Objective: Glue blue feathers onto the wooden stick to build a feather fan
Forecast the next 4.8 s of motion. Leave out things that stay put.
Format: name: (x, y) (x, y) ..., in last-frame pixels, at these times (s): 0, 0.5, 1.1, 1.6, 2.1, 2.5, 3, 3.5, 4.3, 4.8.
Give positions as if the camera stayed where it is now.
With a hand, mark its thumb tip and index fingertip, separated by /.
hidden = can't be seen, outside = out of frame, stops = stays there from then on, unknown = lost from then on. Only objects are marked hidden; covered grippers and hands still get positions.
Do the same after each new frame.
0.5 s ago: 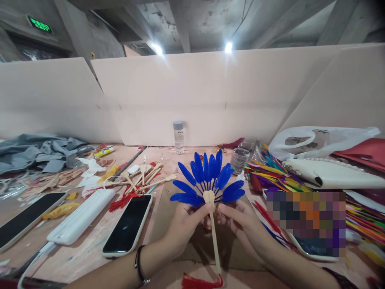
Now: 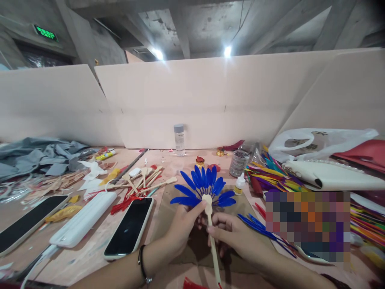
blue feather fan with wooden handle and red tassel: (207, 201) (208, 201) (209, 203) (208, 202) (209, 202) (209, 202) (209, 202) (213, 195) (205, 197) (206, 198)
left hand: (209, 200)/(205, 215) (201, 192)/(199, 205) (203, 193)/(199, 211) (200, 196)/(198, 209) (203, 196)/(197, 206) (204, 199)/(198, 212) (198, 191)/(195, 203) unknown
right hand: (205, 228)/(210, 233) (205, 228)/(211, 235) (205, 231)/(210, 236) (204, 230)/(209, 235) (204, 231)/(210, 236) (204, 231)/(209, 236) (203, 230)/(210, 235) (209, 221)/(210, 227) (212, 216)/(214, 226) (213, 215)/(214, 226)

